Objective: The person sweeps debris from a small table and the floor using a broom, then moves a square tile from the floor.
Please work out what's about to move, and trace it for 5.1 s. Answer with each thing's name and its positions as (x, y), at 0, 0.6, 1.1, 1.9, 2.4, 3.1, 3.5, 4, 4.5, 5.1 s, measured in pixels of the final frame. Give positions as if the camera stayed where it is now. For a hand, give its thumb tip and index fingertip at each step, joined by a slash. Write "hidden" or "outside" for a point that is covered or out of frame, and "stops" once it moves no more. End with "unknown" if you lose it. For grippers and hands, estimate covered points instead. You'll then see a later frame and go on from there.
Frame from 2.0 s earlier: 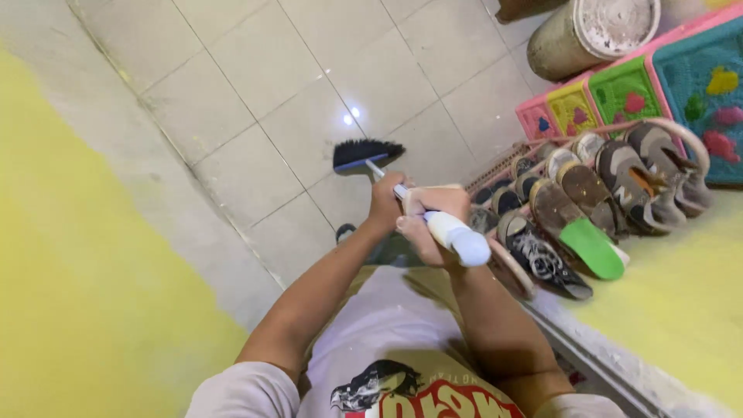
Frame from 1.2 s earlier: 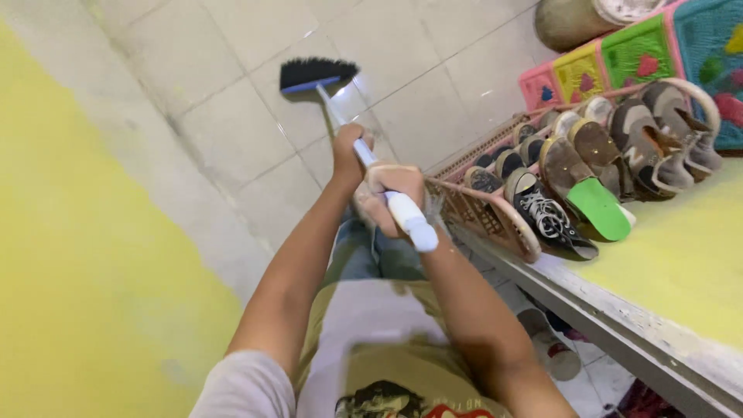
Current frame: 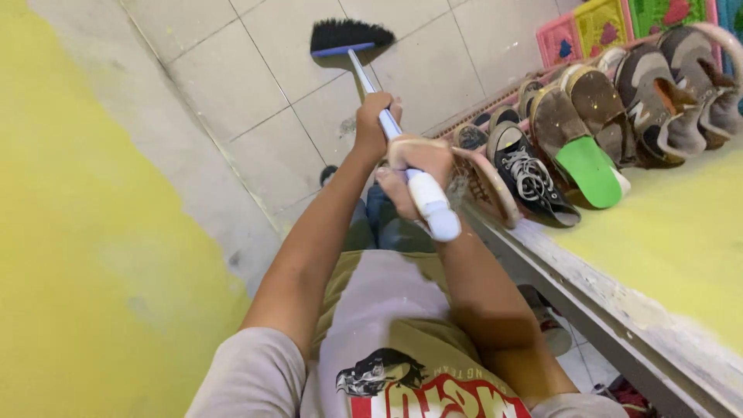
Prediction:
blue and white broom with black bristles: (389, 123) (385, 237) (378, 235) (428, 284) (405, 266) (411, 348) (400, 335) (427, 409) (430, 360) outside
left hand: (399, 105)/(391, 112) (407, 205)/(393, 214) (393, 199)/(387, 197) (439, 252)/(428, 242) (417, 228)/(407, 233) (426, 300)/(413, 303) (413, 292)/(402, 297) (436, 354)/(424, 357) (443, 319)/(443, 310) (447, 379)/(441, 374)
right hand: (383, 170)/(408, 177) (386, 306)/(410, 311) (372, 305)/(388, 312) (448, 350)/(458, 358) (407, 325)/(416, 333) outside (399, 401)/(407, 410) outside outside outside

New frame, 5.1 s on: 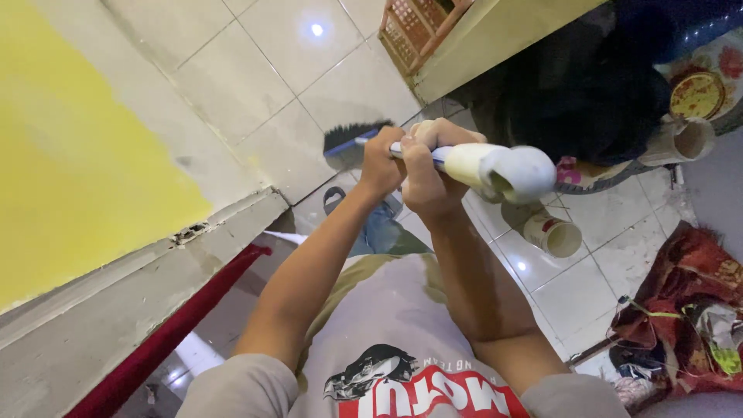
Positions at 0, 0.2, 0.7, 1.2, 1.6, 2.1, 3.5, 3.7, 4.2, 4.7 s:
blue and white broom with black bristles: (397, 150) (379, 125) (382, 166) (373, 127) (374, 146) (391, 149) (386, 174) (383, 195) (399, 268) (407, 276)
left hand: (412, 146)/(404, 143) (396, 122)/(385, 118) (398, 164)/(389, 164) (396, 121)/(384, 122) (393, 138)/(387, 139) (405, 142)/(397, 140) (402, 164)/(391, 164) (402, 180)/(392, 181) (415, 250)/(405, 250) (419, 258)/(409, 252)
right hand: (410, 135)/(421, 157) (388, 132)/(393, 150) (384, 160)/(393, 183) (375, 133)/(380, 149) (375, 137)/(388, 164) (404, 133)/(412, 156) (401, 171)/(402, 189) (396, 206)/(406, 206) (412, 296)/(413, 309) (418, 316)/(422, 329)

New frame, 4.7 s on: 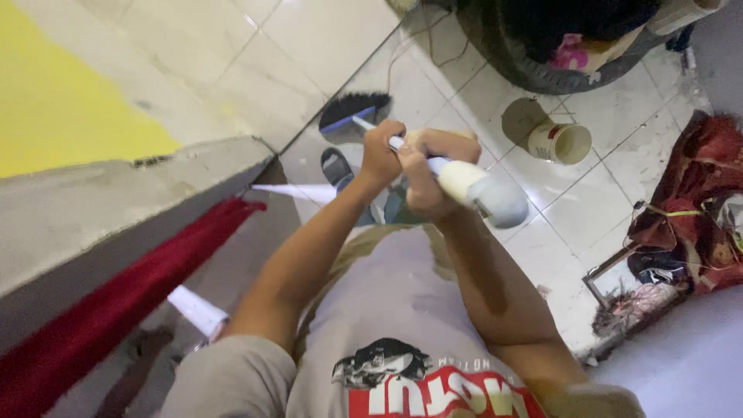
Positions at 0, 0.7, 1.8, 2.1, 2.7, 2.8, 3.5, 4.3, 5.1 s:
blue and white broom with black bristles: (397, 144) (454, 173) (420, 206) (427, 223) (410, 248) (415, 251) (485, 270) (474, 283) (444, 287)
left hand: (413, 143)/(400, 139) (451, 157)/(438, 153) (432, 188)/(418, 191) (441, 204)/(426, 205) (428, 222)/(413, 223) (434, 223)/(417, 227) (484, 242)/(468, 244) (471, 250)/(456, 251) (443, 251)/(433, 253)
right hand: (410, 149)/(417, 168) (499, 208)/(503, 221) (448, 229)/(444, 246) (457, 251)/(459, 271) (425, 280)/(432, 294) (437, 291)/(441, 302) (527, 309)/(528, 326) (511, 336)/(506, 343) (479, 335)/(476, 339)

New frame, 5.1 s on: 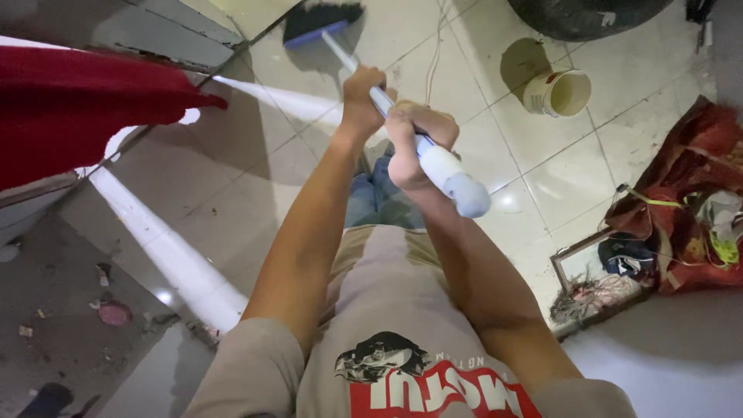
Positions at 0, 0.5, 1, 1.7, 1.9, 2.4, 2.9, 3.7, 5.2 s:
blue and white broom with black bristles: (381, 100) (407, 171) (408, 163) (502, 218) (474, 197) (512, 255) (429, 227) (468, 262) (521, 365)
left hand: (394, 90)/(381, 89) (429, 163)/(411, 166) (423, 150)/(410, 151) (484, 187)/(470, 189) (467, 167)/(456, 172) (506, 226)/(500, 222) (420, 190)/(413, 195) (446, 210)/(445, 216) (511, 321)/(509, 325)
right hand: (404, 114)/(402, 131) (431, 184)/(430, 191) (444, 172)/(443, 197) (595, 283)/(565, 290) (526, 233)/(510, 249) (574, 278)/(576, 302) (468, 275)/(469, 289) (517, 335)/(511, 331) outside

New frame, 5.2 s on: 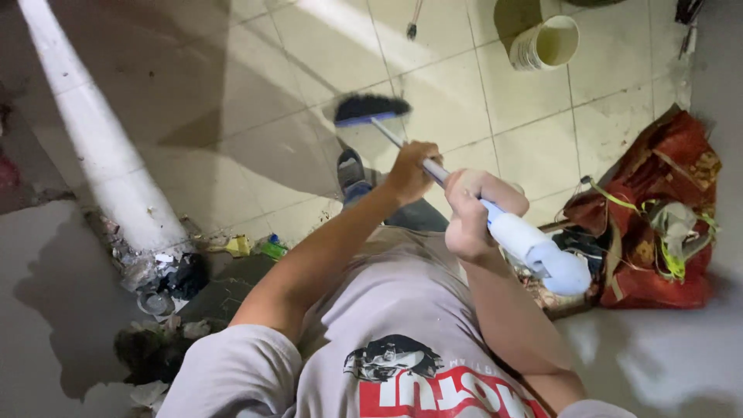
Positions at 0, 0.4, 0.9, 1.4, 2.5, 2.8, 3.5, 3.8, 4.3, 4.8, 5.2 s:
blue and white broom with black bristles: (434, 171) (466, 159) (459, 170) (461, 229) (468, 233) (453, 218) (470, 213) (480, 249) (517, 246) (461, 239) (456, 295)
left hand: (438, 166)/(435, 166) (461, 141)/(453, 139) (453, 162)/(449, 154) (464, 203)/(452, 207) (467, 205)/(451, 206) (450, 200)/(445, 195) (467, 192)/(451, 193) (471, 239)/(469, 224) (504, 223)/(494, 220) (447, 239)/(443, 227) (454, 281)/(446, 272)
right hand: (465, 193)/(468, 204) (520, 199)/(520, 206) (504, 189)/(510, 208) (503, 283)/(507, 292) (496, 297)/(495, 302) (470, 266)/(481, 279) (502, 262)/(506, 271) (521, 278)/(522, 289) (565, 298)/(562, 302) (475, 279)/(479, 290) (474, 348)/(472, 360)

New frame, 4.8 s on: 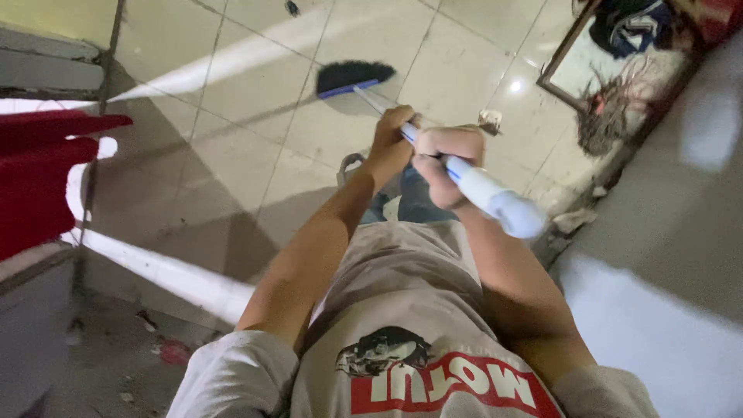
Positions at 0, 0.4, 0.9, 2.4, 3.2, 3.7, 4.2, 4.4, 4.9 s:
blue and white broom with black bristles: (411, 132) (440, 184) (462, 190) (433, 309) (416, 298) (383, 327) (388, 344) (408, 360) (453, 308)
left hand: (423, 140)/(409, 135) (450, 170)/(437, 170) (462, 167)/(451, 171) (442, 285)/(438, 279) (423, 274)/(415, 269) (398, 286)/(391, 282) (402, 315)/(401, 309) (417, 322)/(418, 318) (456, 257)/(451, 263)
right hand: (421, 158)/(436, 164) (458, 219)/(473, 229) (488, 228)/(498, 233) (444, 368)/(450, 372) (425, 360)/(440, 358) outside/(389, 412) (386, 407)/(393, 407) outside (444, 380)/(459, 385)

